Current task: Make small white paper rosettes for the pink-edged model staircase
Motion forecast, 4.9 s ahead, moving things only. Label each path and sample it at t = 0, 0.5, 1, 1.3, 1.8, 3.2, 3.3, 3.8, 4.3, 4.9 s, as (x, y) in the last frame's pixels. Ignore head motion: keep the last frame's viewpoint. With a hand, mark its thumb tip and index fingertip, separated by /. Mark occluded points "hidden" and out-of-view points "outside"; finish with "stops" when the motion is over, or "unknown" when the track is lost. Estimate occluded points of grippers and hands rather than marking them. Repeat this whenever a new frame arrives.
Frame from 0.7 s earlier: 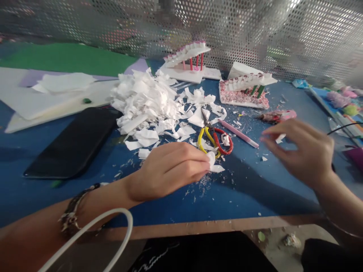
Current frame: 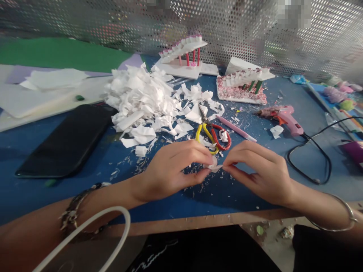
small folded white paper piece: (214, 164) (213, 165) (213, 168) (213, 169) (214, 170) (214, 168) (215, 168) (215, 168) (216, 170) (219, 175)
left hand: (209, 168)/(212, 166) (210, 165)/(210, 148) (212, 164)/(211, 161) (213, 166)/(212, 164) (213, 165)/(219, 164) (214, 172)/(216, 143) (214, 171)/(216, 141) (217, 174)/(217, 169) (217, 173)/(211, 180) (218, 173)/(218, 193)
right hand: (228, 168)/(224, 169) (225, 163)/(224, 164) (223, 164)/(222, 164) (221, 166)/(222, 166) (219, 170)/(224, 169) (217, 178)/(218, 164) (217, 175)/(215, 165) (222, 171)/(218, 166) (219, 175)/(215, 172) (220, 180)/(214, 170)

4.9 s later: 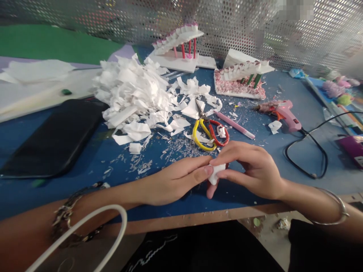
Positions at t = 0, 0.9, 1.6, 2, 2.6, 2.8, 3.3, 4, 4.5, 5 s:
small folded white paper piece: (216, 172) (205, 162) (188, 102) (191, 75) (199, 80) (202, 86) (205, 93) (206, 112) (209, 124) hidden
red and yellow handled scissors: (206, 126) (204, 126) (225, 111) (232, 112) (229, 117) (228, 120) (229, 125) (231, 134) (229, 135) (228, 139)
left hand: (215, 170)/(215, 190) (205, 166)/(197, 180) (194, 107)/(186, 135) (195, 78)/(191, 103) (203, 85)/(199, 108) (206, 93)/(201, 113) (207, 100)/(201, 118) (210, 118)/(197, 142) (195, 126)/(209, 108) (203, 130)/(207, 130)
right hand: (217, 176)/(211, 167) (213, 139)/(220, 135) (227, 121)/(229, 119) (220, 128)/(225, 128) (216, 136)/(224, 125) (212, 140)/(226, 127) (213, 138)/(236, 135) (216, 142)/(237, 133) (221, 140)/(238, 133) (218, 143)/(237, 136)

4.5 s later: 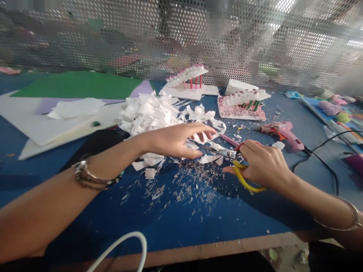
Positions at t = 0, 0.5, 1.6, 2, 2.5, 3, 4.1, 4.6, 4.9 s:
small folded white paper piece: (216, 147) hidden (222, 159) (221, 178) (221, 175) (211, 154) stops
red and yellow handled scissors: (236, 158) (234, 162) (236, 169) stops
pink pen: (230, 141) (230, 141) (230, 141) (236, 145) (245, 136) (240, 132) (240, 137) stops
left hand: (206, 153)/(217, 135) (212, 157)/(216, 155) (223, 162)/(227, 159) (224, 185)/(222, 179) (222, 179)/(223, 175) (211, 157)/(214, 154) (209, 153)/(210, 151) stops
right hand: (229, 164)/(244, 156) (226, 167)/(243, 158) (240, 165)/(236, 162) (238, 147)/(237, 145) (248, 137)/(245, 133) (242, 142)/(240, 128) (216, 143)/(221, 146) stops

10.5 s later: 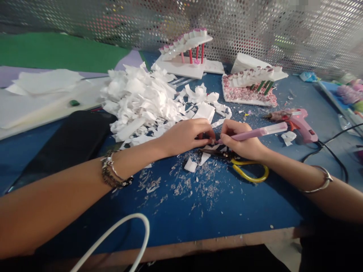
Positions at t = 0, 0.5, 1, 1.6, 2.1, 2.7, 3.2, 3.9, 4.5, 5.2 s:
pink pen: (253, 134) (254, 135) (253, 135) (254, 137) (254, 137) (255, 139) (253, 142) stops

